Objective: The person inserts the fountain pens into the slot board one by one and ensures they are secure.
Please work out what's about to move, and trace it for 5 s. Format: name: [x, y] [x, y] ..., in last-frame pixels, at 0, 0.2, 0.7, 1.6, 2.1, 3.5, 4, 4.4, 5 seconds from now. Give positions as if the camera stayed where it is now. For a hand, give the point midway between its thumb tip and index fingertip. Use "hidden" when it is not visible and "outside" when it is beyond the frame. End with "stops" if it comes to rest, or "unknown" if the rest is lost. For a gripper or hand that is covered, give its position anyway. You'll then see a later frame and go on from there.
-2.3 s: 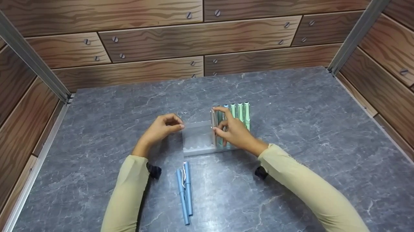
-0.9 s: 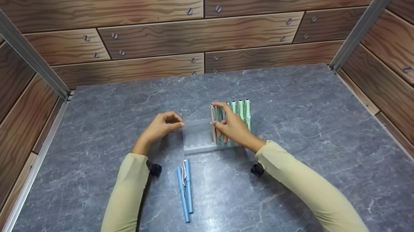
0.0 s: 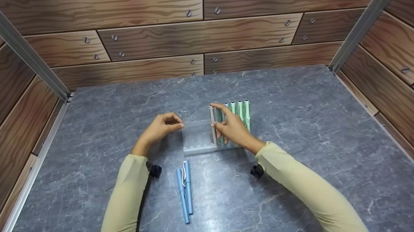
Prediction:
right hand: [218, 117] [218, 117] [218, 116] [214, 124] [208, 142] [192, 166] [192, 169] stops

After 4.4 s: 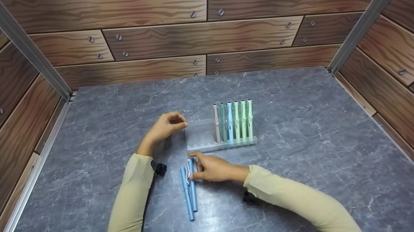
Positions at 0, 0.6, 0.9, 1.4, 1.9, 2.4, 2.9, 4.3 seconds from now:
blue fountain pen: [193, 185] [193, 185] [194, 185] [199, 182] [201, 182] [201, 182] [199, 181] [206, 151]
right hand: [195, 168] [194, 169] [195, 170] [198, 169] [198, 170] [199, 168] [197, 166] [209, 135]

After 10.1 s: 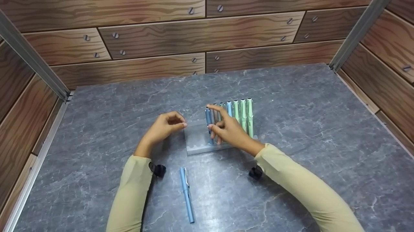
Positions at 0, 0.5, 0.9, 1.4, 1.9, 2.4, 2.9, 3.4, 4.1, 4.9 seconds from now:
right hand: [213, 119] [214, 118] [213, 117] [213, 116] [213, 116] [213, 118] [206, 133] [201, 144] [194, 163] [191, 172]

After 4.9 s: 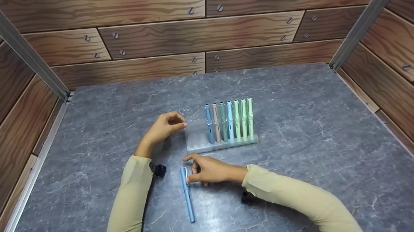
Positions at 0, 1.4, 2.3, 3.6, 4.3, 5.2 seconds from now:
blue fountain pen: [187, 195] [187, 194] [186, 195] [190, 191] [191, 187] [201, 170]
right hand: [191, 172] [189, 176] [187, 177] [186, 175] [187, 172] [197, 155]

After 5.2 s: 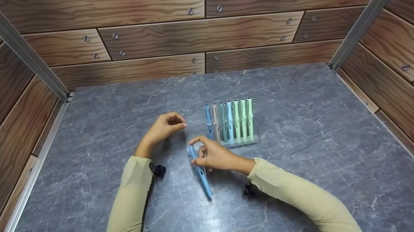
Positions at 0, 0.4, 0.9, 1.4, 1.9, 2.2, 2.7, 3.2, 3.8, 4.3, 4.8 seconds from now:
blue fountain pen: [201, 171] [202, 166] [204, 159] [205, 153] [206, 144] [207, 138] [206, 134] [205, 130] stops
right hand: [197, 156] [199, 150] [202, 144] [203, 137] [205, 129] [207, 123] [208, 119] [208, 117] [208, 113] [207, 115] [208, 117]

